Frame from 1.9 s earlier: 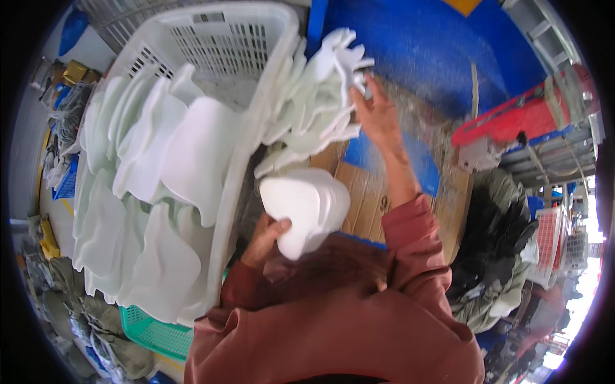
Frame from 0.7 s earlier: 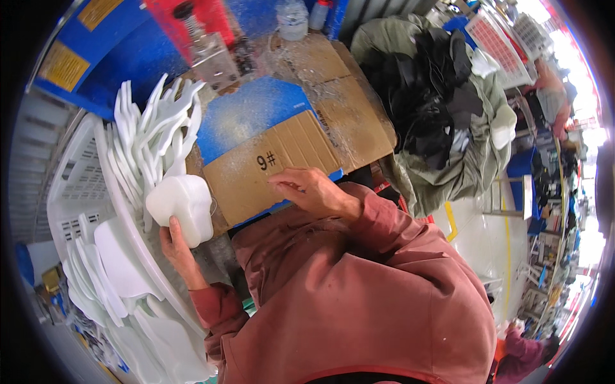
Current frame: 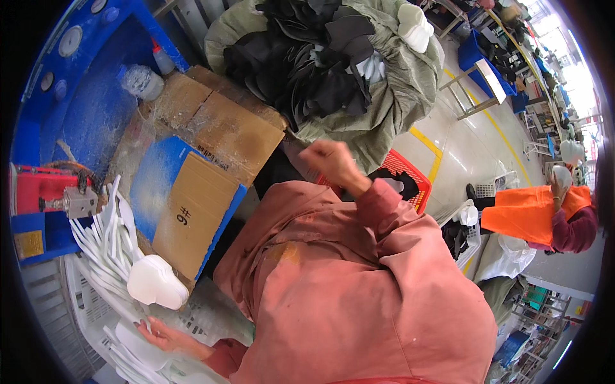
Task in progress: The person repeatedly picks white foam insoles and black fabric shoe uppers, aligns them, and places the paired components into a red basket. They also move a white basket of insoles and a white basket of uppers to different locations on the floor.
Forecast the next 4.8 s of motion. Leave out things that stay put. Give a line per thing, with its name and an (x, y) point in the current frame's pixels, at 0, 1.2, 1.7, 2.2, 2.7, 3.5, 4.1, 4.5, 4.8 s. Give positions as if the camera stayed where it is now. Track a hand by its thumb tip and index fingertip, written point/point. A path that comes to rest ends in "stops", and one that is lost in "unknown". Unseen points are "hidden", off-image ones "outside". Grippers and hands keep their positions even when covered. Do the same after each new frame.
black fabric shoe uppers: hidden (320, 110) (272, 208) (237, 186) (192, 229) (220, 218) (203, 242) (204, 246) (186, 244)
left hand: (149, 317)/(139, 319) (256, 205)/(241, 181) (224, 220)/(206, 191) (232, 217)/(206, 197) (174, 227)/(160, 214) (190, 243)/(185, 236) (222, 249)/(217, 237) (224, 252)/(221, 241) (203, 259)/(201, 249)
right hand: (306, 153)/(310, 158) (348, 114)/(339, 106) (270, 163)/(275, 173) (231, 200)/(213, 187) (238, 190)/(227, 169) (244, 196)/(230, 184) (225, 217)/(210, 238) (215, 218)/(197, 238) (195, 220)/(178, 243)

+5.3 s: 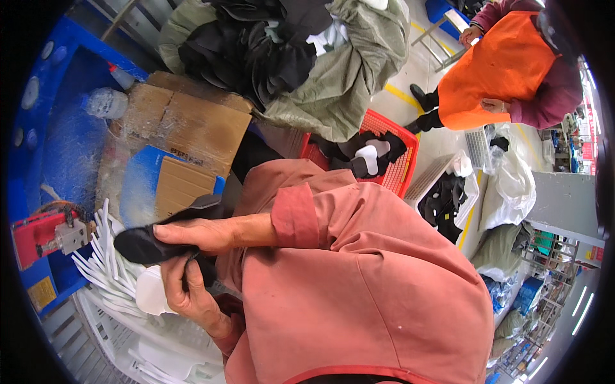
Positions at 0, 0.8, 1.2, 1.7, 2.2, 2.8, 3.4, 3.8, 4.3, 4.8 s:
black fabric shoe uppers: (173, 240) (221, 183) (220, 193) (215, 214) (214, 216) (196, 209) (190, 200) (228, 193) (321, 223) (341, 220)
left hand: (191, 261)/(188, 252) (235, 222)/(228, 214) (239, 231)/(231, 221) (238, 243)/(229, 230) (235, 244)/(225, 230) (240, 251)/(233, 247) (233, 234)/(227, 226) (262, 238)/(258, 230) (302, 244)/(301, 234) (309, 246)/(308, 235)
right hand: (157, 225)/(151, 250) (191, 168)/(175, 200) (192, 175)/(173, 206) (190, 185)/(183, 218) (190, 188)/(186, 220) (195, 188)/(182, 200) (178, 173)/(163, 192) (216, 157)/(203, 189) (487, 159)/(484, 156) (506, 166)/(507, 168)

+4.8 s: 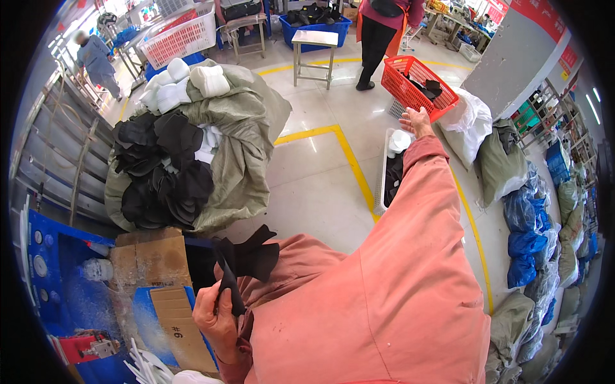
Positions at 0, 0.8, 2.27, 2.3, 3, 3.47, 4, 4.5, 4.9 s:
black fabric shoe uppers: (240, 264) (208, 281) (219, 279) (220, 278) (219, 279) (181, 315) (176, 315) (175, 314) (172, 269)
left hand: (228, 291)/(222, 284) (194, 301)/(188, 296) (196, 295)/(193, 290) (198, 295)/(195, 289) (208, 292)/(207, 288) (208, 328)/(207, 322) (192, 329)/(189, 323) (184, 335)/(182, 327) (195, 295)/(189, 288)
right hand: (407, 107)/(413, 107) (249, 240)/(245, 251) (401, 105)/(408, 105) (400, 104)/(406, 105) (236, 270)/(233, 286) (182, 309)/(195, 317) (177, 311)/(180, 314) (170, 328)/(172, 328) (158, 272)/(162, 289)

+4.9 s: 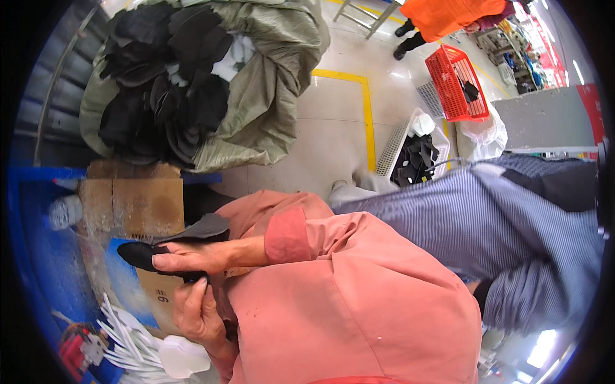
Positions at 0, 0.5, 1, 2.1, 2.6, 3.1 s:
black fabric shoe uppers: (173, 250) (181, 248) (176, 254) (164, 312) (140, 308) (126, 313)
left hand: (208, 288)/(200, 280) (224, 273)/(209, 264) (229, 278)/(222, 278) (216, 312)/(202, 323) (181, 301)/(155, 308) (156, 305)/(132, 311)
right hand: (156, 262)/(156, 271) (156, 220)/(163, 253) (184, 260)/(156, 243) (156, 274)/(155, 285) (118, 276)/(122, 303) (102, 277)/(110, 306)

